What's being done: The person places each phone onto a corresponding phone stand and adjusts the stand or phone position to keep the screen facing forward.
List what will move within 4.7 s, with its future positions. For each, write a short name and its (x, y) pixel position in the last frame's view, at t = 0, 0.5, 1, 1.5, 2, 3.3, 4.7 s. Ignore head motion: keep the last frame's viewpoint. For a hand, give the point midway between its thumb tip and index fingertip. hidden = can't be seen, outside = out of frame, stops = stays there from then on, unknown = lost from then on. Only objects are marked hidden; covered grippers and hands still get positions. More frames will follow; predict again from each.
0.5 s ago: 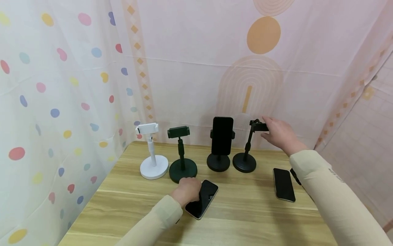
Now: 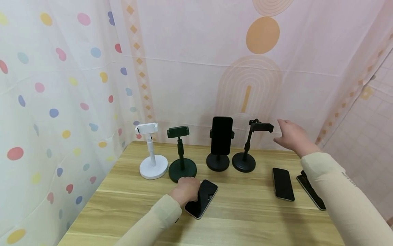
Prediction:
right hand: (267, 129) (276, 145) (276, 164) (275, 172) (272, 178) (266, 189) (269, 189)

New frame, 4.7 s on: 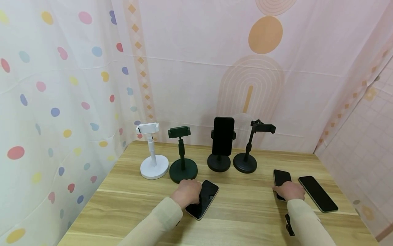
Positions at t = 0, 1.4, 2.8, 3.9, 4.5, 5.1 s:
black smartphone with silver edge: (283, 182) (284, 183) (270, 178) (273, 171) (276, 167) (275, 163)
left hand: (187, 196) (190, 195) (193, 194) (199, 190) (203, 186) (213, 172)
right hand: (270, 190) (273, 189) (256, 186) (258, 176) (262, 171) (262, 167)

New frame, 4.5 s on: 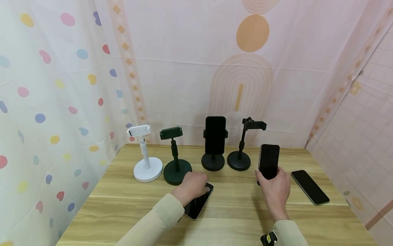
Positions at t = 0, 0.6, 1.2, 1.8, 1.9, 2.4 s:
black smartphone with silver edge: (268, 164) (267, 160) (265, 154) (263, 149) (263, 148) (260, 140)
left hand: (197, 187) (207, 172) (218, 157) (225, 144) (227, 141) (233, 132)
right hand: (256, 168) (255, 164) (253, 158) (251, 153) (250, 152) (247, 145)

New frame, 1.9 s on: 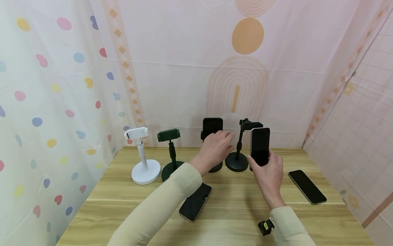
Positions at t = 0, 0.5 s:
left hand: (224, 142) (230, 133)

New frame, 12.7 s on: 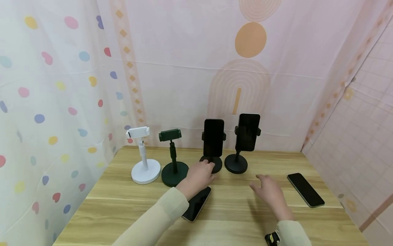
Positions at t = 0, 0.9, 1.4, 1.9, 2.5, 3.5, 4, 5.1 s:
left hand: (205, 172) (184, 190) (174, 190) (167, 185) (165, 161) (172, 156) (172, 154) (167, 134)
right hand: (244, 179) (236, 195) (235, 198) (235, 202) (235, 204) stops

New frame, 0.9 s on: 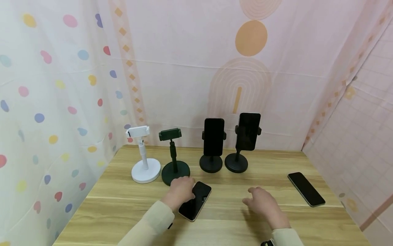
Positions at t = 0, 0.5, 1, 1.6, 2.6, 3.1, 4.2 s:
left hand: (185, 190) (174, 190) (167, 184) (165, 160) (172, 156) (172, 154) (167, 134)
right hand: (237, 194) (235, 198) (235, 201) (235, 203) stops

